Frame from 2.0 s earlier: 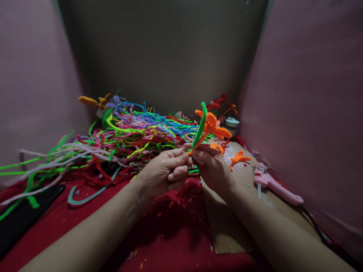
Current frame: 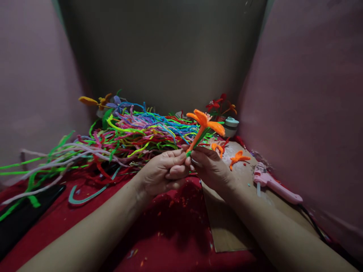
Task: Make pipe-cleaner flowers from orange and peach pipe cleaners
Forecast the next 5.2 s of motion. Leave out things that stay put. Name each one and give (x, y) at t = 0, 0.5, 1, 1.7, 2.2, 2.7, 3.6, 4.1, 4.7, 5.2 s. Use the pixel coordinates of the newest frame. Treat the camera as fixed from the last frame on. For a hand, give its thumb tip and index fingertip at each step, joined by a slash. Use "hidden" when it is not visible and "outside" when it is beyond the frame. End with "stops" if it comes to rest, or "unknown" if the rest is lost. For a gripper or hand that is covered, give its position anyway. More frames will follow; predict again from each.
left hand: (187, 156)/(189, 163) (193, 157)/(193, 158) (190, 157)/(192, 159) (192, 156)/(188, 162) (190, 157)/(190, 162) (187, 161)/(190, 164) (194, 160)/(194, 168) (197, 157)/(193, 166) (192, 162)/(193, 163) (185, 159)/(186, 161)
right hand: (192, 154)/(189, 152) (190, 152)/(188, 153) (191, 151)/(189, 153) (189, 151)/(186, 155) (191, 154)/(188, 157) (190, 151)/(187, 153) (190, 152)/(187, 160) (194, 150)/(182, 152) (196, 154)/(191, 156) (192, 152)/(187, 154)

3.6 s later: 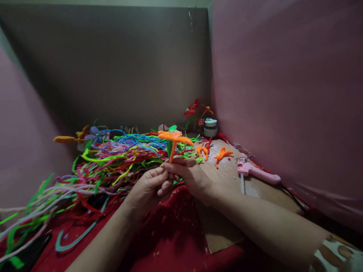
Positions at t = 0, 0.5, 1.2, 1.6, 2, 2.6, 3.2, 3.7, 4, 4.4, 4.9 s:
left hand: (172, 173)/(174, 179) (175, 169)/(174, 178) (170, 175)/(170, 176) (168, 173)/(170, 174) (169, 170)/(170, 177) (170, 169)/(172, 177) (169, 168)/(172, 172) (166, 173)/(168, 180) (172, 170)/(173, 177) (170, 171)/(174, 176) (171, 169)/(170, 176)
right hand: (167, 166)/(166, 173) (169, 164)/(161, 167) (170, 167)/(167, 170) (170, 164)/(168, 168) (168, 167)/(165, 169) (170, 166)/(167, 168) (167, 166)/(162, 165) (169, 169)/(164, 169) (170, 166)/(165, 165) (168, 168)/(164, 170) (170, 166)/(170, 171)

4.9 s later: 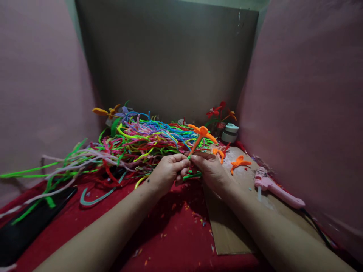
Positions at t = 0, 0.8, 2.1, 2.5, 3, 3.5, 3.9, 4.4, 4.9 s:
orange pipe-cleaner flower with green leaf: (200, 138) (201, 138) (206, 137) (206, 137) (208, 139) (205, 136) (206, 134) (203, 135) (202, 134)
right hand: (192, 157)/(190, 162) (192, 158)/(189, 157) (191, 157)/(186, 158) (192, 157)/(187, 159) (191, 157)/(189, 162) (191, 156)/(187, 157) (193, 157)/(187, 153) (192, 156)/(191, 155) (192, 158)/(188, 157)

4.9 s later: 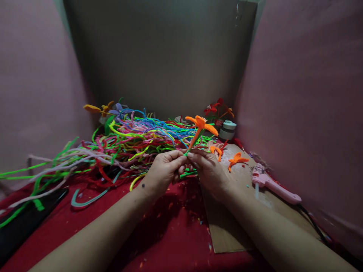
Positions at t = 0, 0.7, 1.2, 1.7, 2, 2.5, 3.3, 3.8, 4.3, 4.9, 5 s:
orange pipe-cleaner flower with green leaf: (199, 131) (203, 136) (203, 133) (203, 131) (202, 129) (205, 136) (200, 133) (204, 133) (201, 134) (202, 133) (206, 134)

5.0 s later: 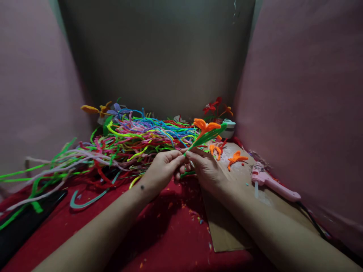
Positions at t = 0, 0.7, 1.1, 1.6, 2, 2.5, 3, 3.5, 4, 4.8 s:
left hand: (186, 159)/(186, 167) (186, 157)/(185, 163) (186, 159)/(184, 168) (188, 156)/(187, 163) (188, 159)/(188, 168) (180, 163)/(183, 166) (184, 157)/(186, 163) (188, 158)/(190, 163) (181, 163)/(183, 164) (188, 156)/(188, 158)

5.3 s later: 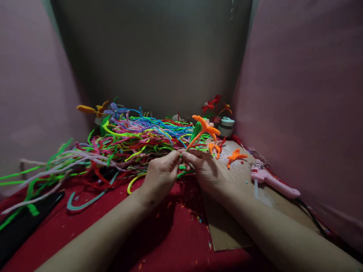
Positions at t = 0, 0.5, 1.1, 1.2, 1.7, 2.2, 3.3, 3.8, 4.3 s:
orange pipe-cleaner flower with green leaf: (201, 131) (198, 126) (199, 130) (200, 131) (200, 132) (204, 128) (200, 127) (203, 129) (197, 125)
left hand: (183, 160)/(186, 164) (186, 156)/(186, 160) (184, 159)/(184, 161) (182, 162)/(181, 161) (182, 156)/(184, 163) (186, 153)/(185, 163) (184, 156)/(183, 158) (184, 160)/(185, 164) (184, 156)/(185, 160)
right hand: (184, 153)/(178, 156) (184, 155)/(177, 150) (186, 154)/(181, 153) (185, 155)/(180, 155) (183, 155)/(177, 153) (186, 152)/(177, 150) (185, 153)/(175, 147) (184, 154)/(178, 156) (183, 156)/(175, 149)

